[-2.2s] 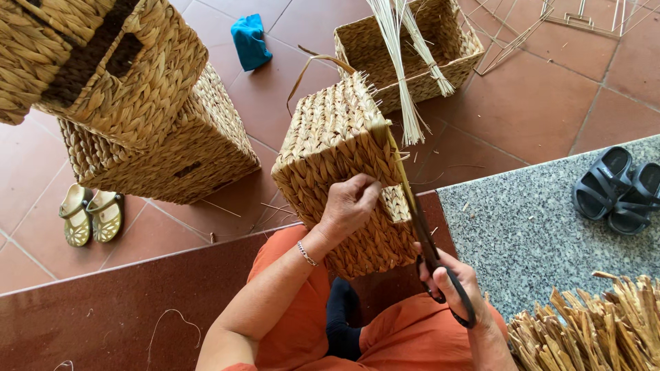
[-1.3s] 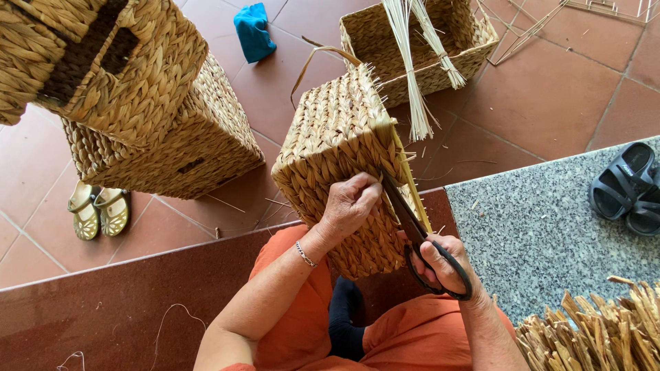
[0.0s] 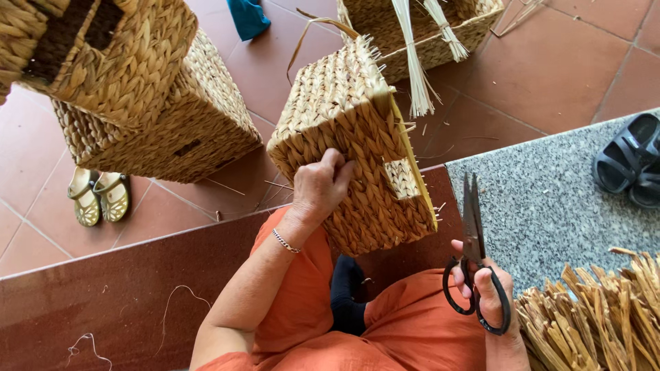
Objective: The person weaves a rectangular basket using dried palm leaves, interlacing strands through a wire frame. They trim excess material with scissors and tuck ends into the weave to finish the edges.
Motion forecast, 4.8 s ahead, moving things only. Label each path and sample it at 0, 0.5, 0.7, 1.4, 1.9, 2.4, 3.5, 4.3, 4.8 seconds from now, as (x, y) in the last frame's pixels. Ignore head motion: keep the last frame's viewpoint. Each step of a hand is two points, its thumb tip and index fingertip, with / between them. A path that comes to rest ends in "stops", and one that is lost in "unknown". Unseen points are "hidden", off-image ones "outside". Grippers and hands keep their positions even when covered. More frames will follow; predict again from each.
woven rectangular basket with yellow wire rim: (351, 147) (358, 154) (353, 158) (359, 157) (331, 164) stops
large black-handled scissors: (474, 253) (492, 279) (463, 269) (494, 208) (446, 162) (465, 167) (433, 117) (426, 114) (438, 117)
left hand: (352, 162)/(338, 164) (318, 150)/(303, 137) (303, 143)/(270, 113) (275, 157)/(272, 140) (268, 195)/(262, 184) (267, 207)/(247, 209) (371, 135)/(385, 119) (368, 123)/(367, 118) (388, 121)/(391, 125)
right hand: (483, 270)/(459, 244) (479, 285)/(478, 267) (448, 269)/(451, 258) (456, 221)/(482, 189) (415, 187)/(439, 151) (435, 181)/(453, 159) (401, 127)/(434, 112) (401, 131)/(431, 112) (416, 135)/(439, 113)

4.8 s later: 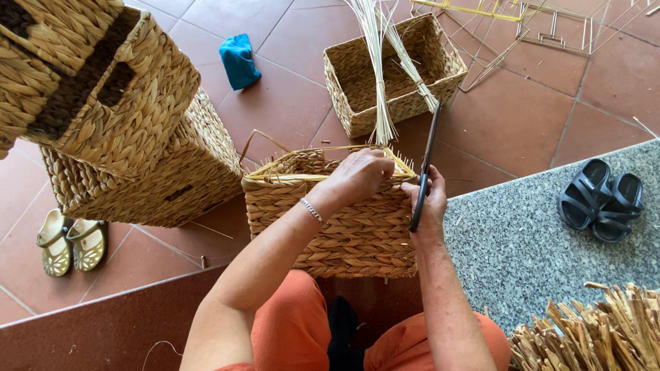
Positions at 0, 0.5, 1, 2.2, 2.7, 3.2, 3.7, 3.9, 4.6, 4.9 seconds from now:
woven rectangular basket with yellow wire rim: (330, 212) (332, 214) (333, 215) (345, 212) (344, 211) (341, 213) (340, 212) (344, 212) stops
left hand: (382, 174)/(385, 177) (383, 189)/(388, 166) (380, 185)/(383, 151) (282, 174)/(281, 174) (274, 192)/(275, 173) (268, 204)/(270, 174) (267, 202)/(270, 175) (271, 198)/(279, 170) (270, 201)/(273, 174) (269, 206)/(276, 176)
right hand: (407, 186)/(425, 167) (401, 191)/(425, 166) (398, 184)/(423, 164) (414, 179)/(436, 162) (414, 178)/(435, 160) stops

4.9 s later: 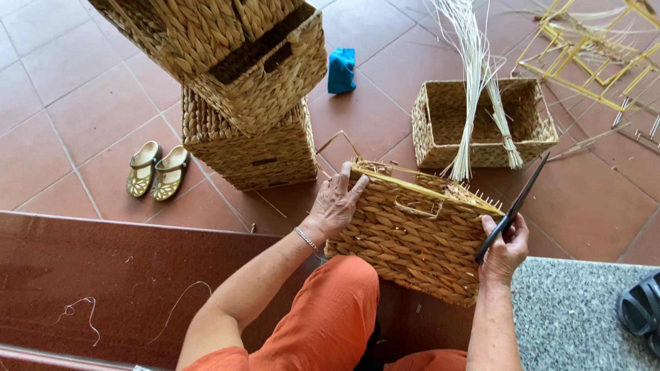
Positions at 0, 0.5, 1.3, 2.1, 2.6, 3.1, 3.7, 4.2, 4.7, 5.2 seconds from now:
woven rectangular basket with yellow wire rim: (412, 232) (411, 231) (407, 227) (419, 232) (431, 244) (443, 251) (396, 270) (398, 261) (408, 246) (402, 263)
large black-handled scissors: (509, 214) (510, 213) (514, 302) (524, 349) (539, 360) (600, 368) (550, 361) (551, 348) (543, 338) (536, 363)
left hand: (347, 198)/(366, 174) (345, 198)/(351, 167) (410, 246)/(402, 186) (463, 359)/(475, 322) (383, 157)/(364, 134) (363, 181)/(350, 165) (296, 280)/(285, 256) (274, 219)/(280, 224) (313, 268)/(306, 244) (310, 306)/(297, 278)
right hand: (488, 217)/(511, 208) (488, 218)/(510, 211) (507, 305)/(496, 286) (493, 336)/(532, 346) (508, 351)/(544, 356) (558, 356)/(596, 360) (523, 363)/(537, 347) (513, 354)/(533, 335) (518, 350)/(532, 332) (515, 369)/(533, 352)

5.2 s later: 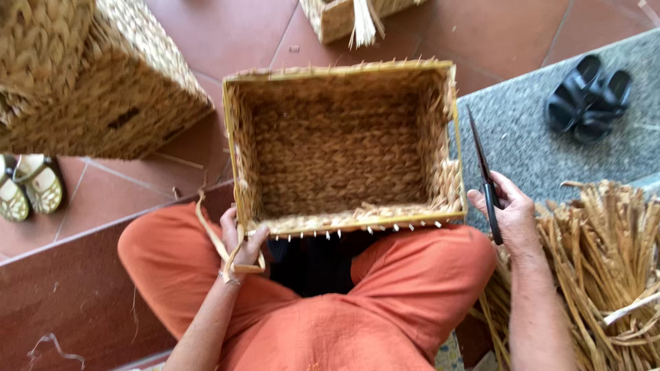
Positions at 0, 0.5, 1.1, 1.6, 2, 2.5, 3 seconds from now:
woven rectangular basket with yellow wire rim: (342, 149) (352, 145) (343, 151) (351, 158) stops
large black-handled scissors: (488, 185) (449, 223) (472, 236) (459, 249) (439, 238) (461, 225) (434, 222)
left hand: (266, 230)/(241, 211) (213, 200)/(222, 190) (397, 226)/(397, 222) (396, 226)/(395, 225) (397, 231)/(398, 229) (349, 206)/(354, 208) (374, 217)/(371, 216)
right hand: (468, 199)/(484, 177) (446, 247)/(451, 213) (477, 266)/(478, 228) (466, 280)/(460, 238) (443, 263)/(438, 230) (468, 253)/(463, 215) (438, 246)/(437, 219)

